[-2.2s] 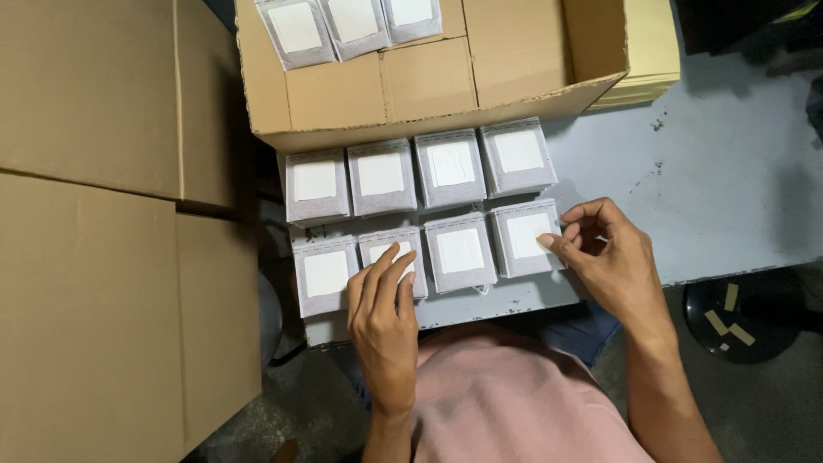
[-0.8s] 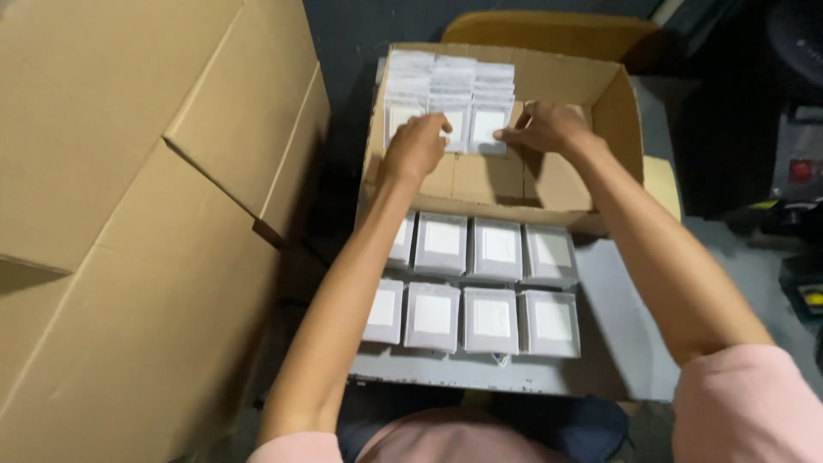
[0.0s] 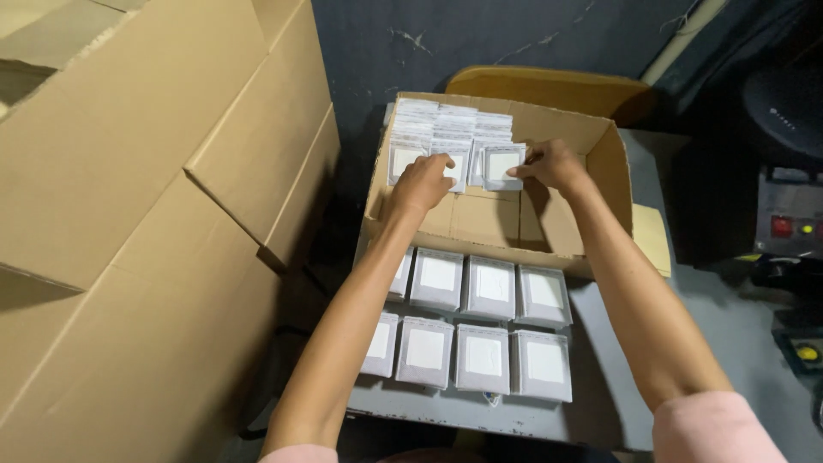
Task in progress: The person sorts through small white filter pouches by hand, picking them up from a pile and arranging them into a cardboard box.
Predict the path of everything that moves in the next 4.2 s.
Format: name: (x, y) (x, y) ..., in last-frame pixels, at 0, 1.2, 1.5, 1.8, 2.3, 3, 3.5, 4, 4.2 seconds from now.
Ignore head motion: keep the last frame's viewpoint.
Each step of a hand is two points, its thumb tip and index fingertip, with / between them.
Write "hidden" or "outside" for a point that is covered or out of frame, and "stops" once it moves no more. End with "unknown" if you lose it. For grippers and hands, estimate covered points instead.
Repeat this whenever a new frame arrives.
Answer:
white filter pouch: (503, 167) (492, 340) (476, 346) (489, 327) (487, 314) (501, 321) (493, 339) (478, 343) (479, 337)
left hand: (446, 180)/(448, 167) (481, 320)/(475, 336) (455, 320)/(458, 323) (464, 330)/(454, 310) (472, 331)/(459, 317) (475, 341)/(470, 326) (477, 348)/(473, 336) (474, 352)/(454, 326) (471, 353)/(452, 324)
right hand: (509, 173)/(523, 165) (507, 311)/(501, 321) (485, 336)/(489, 350) (501, 324)/(501, 333) (497, 339)/(496, 316) (506, 334)/(514, 323) (532, 328)/(533, 316) (501, 353)/(517, 316) (507, 352)/(520, 324)

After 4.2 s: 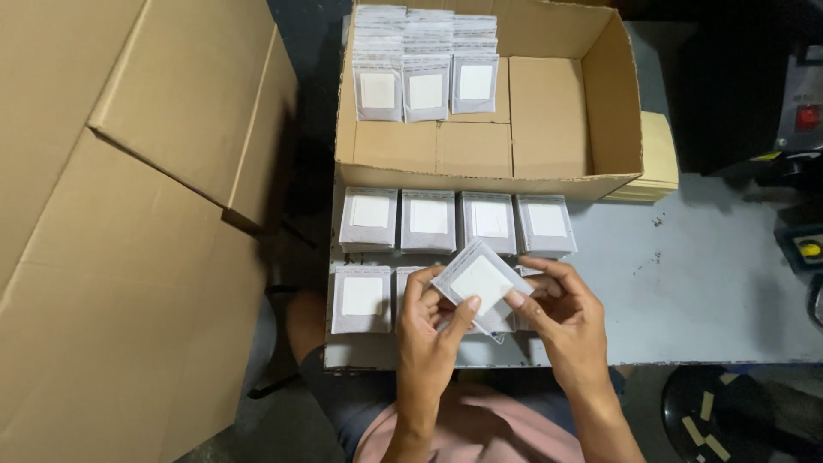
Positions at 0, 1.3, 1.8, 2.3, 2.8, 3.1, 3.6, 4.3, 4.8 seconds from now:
white filter pouch: (482, 283) (524, 316) (536, 300) (578, 282) (559, 291) (555, 295) (550, 295) stops
left hand: (476, 303)/(450, 273) (524, 324)/(487, 346) (538, 319)/(526, 325) (523, 308)/(504, 328) (542, 314)/(534, 304) (542, 314)/(533, 306) (543, 314)/(535, 304) (512, 308)/(516, 295) (497, 316)/(499, 292)
right hand: (514, 296)/(526, 263) (541, 305)/(533, 296) (553, 304)/(552, 299) (605, 297)/(602, 280) (592, 295)/(589, 269) (585, 298)/(586, 267) (580, 299)/(583, 271) (595, 292)/(593, 272) (555, 310)/(554, 299)

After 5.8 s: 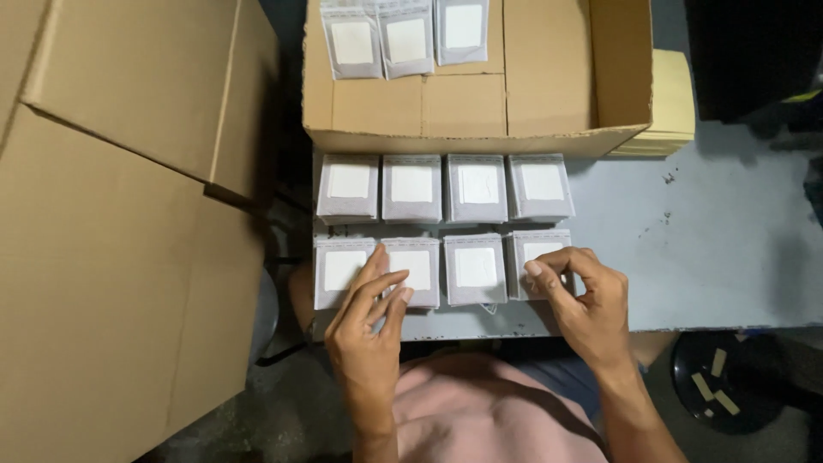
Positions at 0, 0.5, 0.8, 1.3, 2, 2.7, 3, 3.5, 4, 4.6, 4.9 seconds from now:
white filter pouch: (463, 27) (463, 27) (463, 27) (463, 27) (486, 25) (503, 225) (499, 233) (475, 269) (478, 261) (483, 265) (465, 260)
left hand: (408, 292)/(406, 275) (400, 284)/(394, 257) (393, 209)/(385, 169) (390, 66)/(392, 41) (410, 90)/(403, 61) (501, 247)/(483, 237) (487, 267)/(469, 259) (451, 249)/(450, 252) (457, 271)/(453, 262) (475, 286)/(454, 294) (440, 258)/(436, 269)
right hand: (532, 265)/(533, 281) (544, 233)/(548, 234) (558, 105)/(559, 111) (466, 42)/(489, 31) (503, 45)/(519, 20) (519, 205)/(520, 201) (509, 207)/(513, 217) (489, 255)/(486, 244) (504, 241)/(501, 223) (513, 244)/(519, 220) (509, 269)/(514, 226)

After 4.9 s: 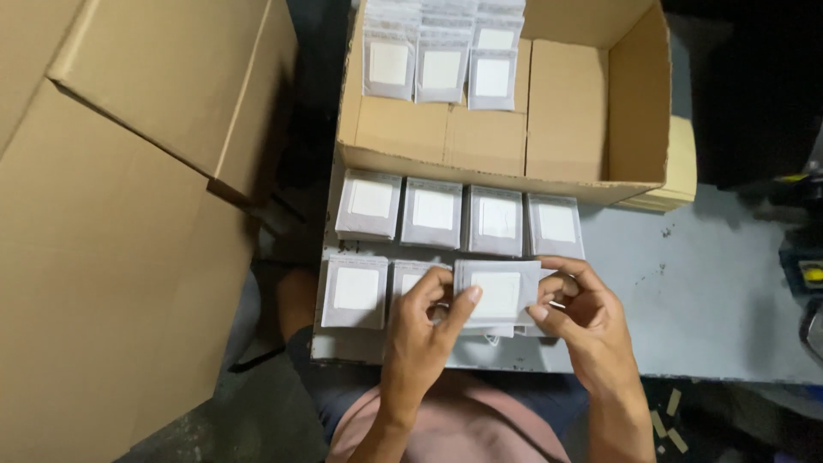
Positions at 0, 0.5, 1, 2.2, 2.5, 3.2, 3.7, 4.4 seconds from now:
white filter pouch: (496, 293) (499, 303) (509, 314) (514, 322) (576, 295) (564, 303) (558, 304) (555, 303)
left hand: (477, 291)/(467, 299) (497, 305)/(483, 283) (509, 315)/(497, 297) (512, 341)/(499, 333) (509, 335)/(506, 329) (501, 320)/(496, 307) (535, 329)/(534, 305) (538, 326)/(539, 303)
right hand: (534, 306)/(540, 264) (542, 301)/(544, 255) (561, 303)/(563, 258) (532, 336)/(545, 279) (595, 306)/(624, 269) (588, 313)/(588, 306) (589, 316)/(587, 309) (587, 313)/(588, 302)

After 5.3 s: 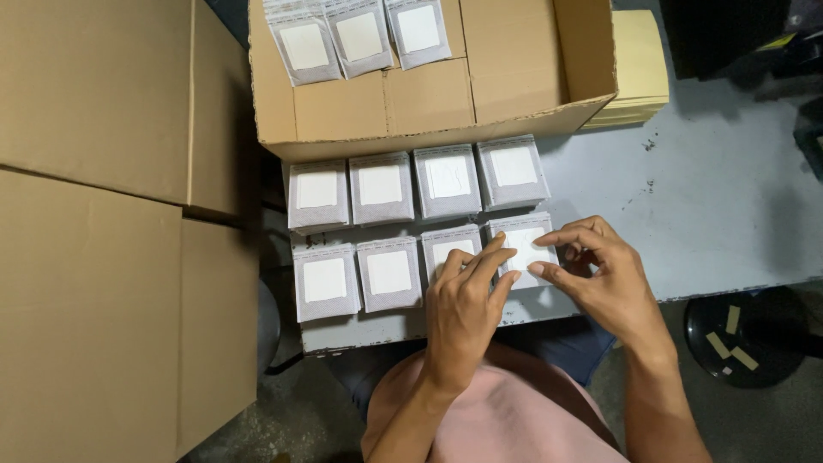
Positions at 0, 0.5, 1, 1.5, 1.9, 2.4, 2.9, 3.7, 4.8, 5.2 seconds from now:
white filter pouch: (418, 30) (418, 30) (418, 30) (418, 30) (418, 30) (417, 28) (420, 27) (423, 30) (459, 188) (463, 285)
left hand: (518, 276)/(511, 250) (502, 268)/(488, 237) (428, 213)/(408, 174) (337, 73)/(316, 46) (331, 51)/(308, 4) (320, 54)/(300, 8) outside/(299, 57) (326, 51)/(302, 63) (309, 63)/(284, 85) (423, 317)/(415, 308)
right hand: (533, 269)/(534, 244) (579, 234)/(580, 224) (549, 179)/(548, 163) (459, 70)/(465, 58) (452, 32)/(440, 23) (409, 47)/(447, 24) (420, 49)/(450, 33) (427, 51)/(450, 28) (451, 218)/(469, 196) (477, 301)/(476, 267)

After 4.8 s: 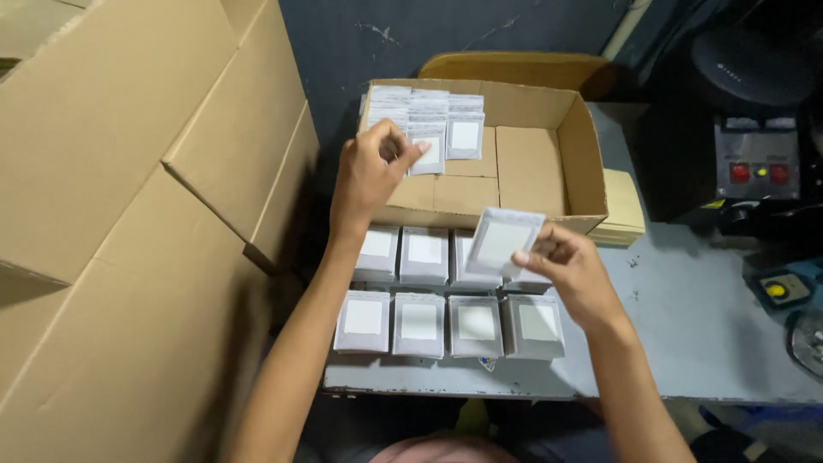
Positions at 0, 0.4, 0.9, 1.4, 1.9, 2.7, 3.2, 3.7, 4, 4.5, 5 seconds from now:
white filter pouch: (504, 242) (503, 309) (508, 341) (504, 347) (499, 358) (486, 348) (482, 359) (489, 352) (486, 355) (472, 388) (468, 384)
left hand: (426, 146)/(403, 156) (479, 312)/(469, 312) (486, 353)/(475, 350) (482, 353)/(475, 333) (475, 348)/(474, 348) (467, 357)/(449, 323) (469, 356)/(463, 351) (482, 360)/(480, 350) (475, 356)/(470, 363) (474, 417)/(452, 402) (458, 405)/(445, 396)
right hand: (499, 258)/(513, 246) (510, 325)/(509, 304) (525, 348)/(525, 337) (517, 336)/(519, 339) (496, 343)/(498, 347) (485, 356)/(504, 344) (491, 354)/(490, 328) (505, 344)/(503, 337) (502, 350)/(506, 350) (489, 414)/(488, 383) (498, 411)/(496, 378)

